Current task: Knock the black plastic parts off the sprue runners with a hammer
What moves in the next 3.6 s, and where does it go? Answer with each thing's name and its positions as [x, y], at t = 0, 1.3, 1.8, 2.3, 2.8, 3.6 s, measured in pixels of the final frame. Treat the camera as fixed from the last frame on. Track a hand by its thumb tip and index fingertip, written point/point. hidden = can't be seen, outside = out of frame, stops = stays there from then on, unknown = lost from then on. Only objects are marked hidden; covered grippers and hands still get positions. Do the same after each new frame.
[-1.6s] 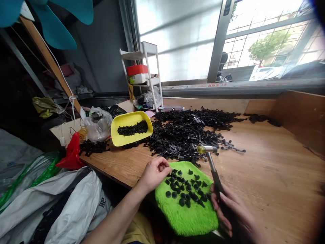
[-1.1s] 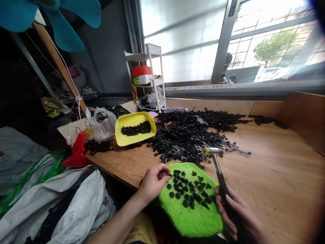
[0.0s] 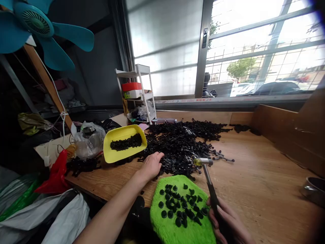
black plastic sprue runner: hidden hidden hidden [142, 186] [144, 197] [144, 191]
branched black plastic sprue runner: hidden [133, 179] [126, 181] [127, 179] stops
left hand: [159, 163]/[165, 157] [135, 176]/[138, 171] [135, 168]/[137, 167] [131, 186]/[138, 182] [138, 198]/[149, 181] [148, 190]/[147, 185]

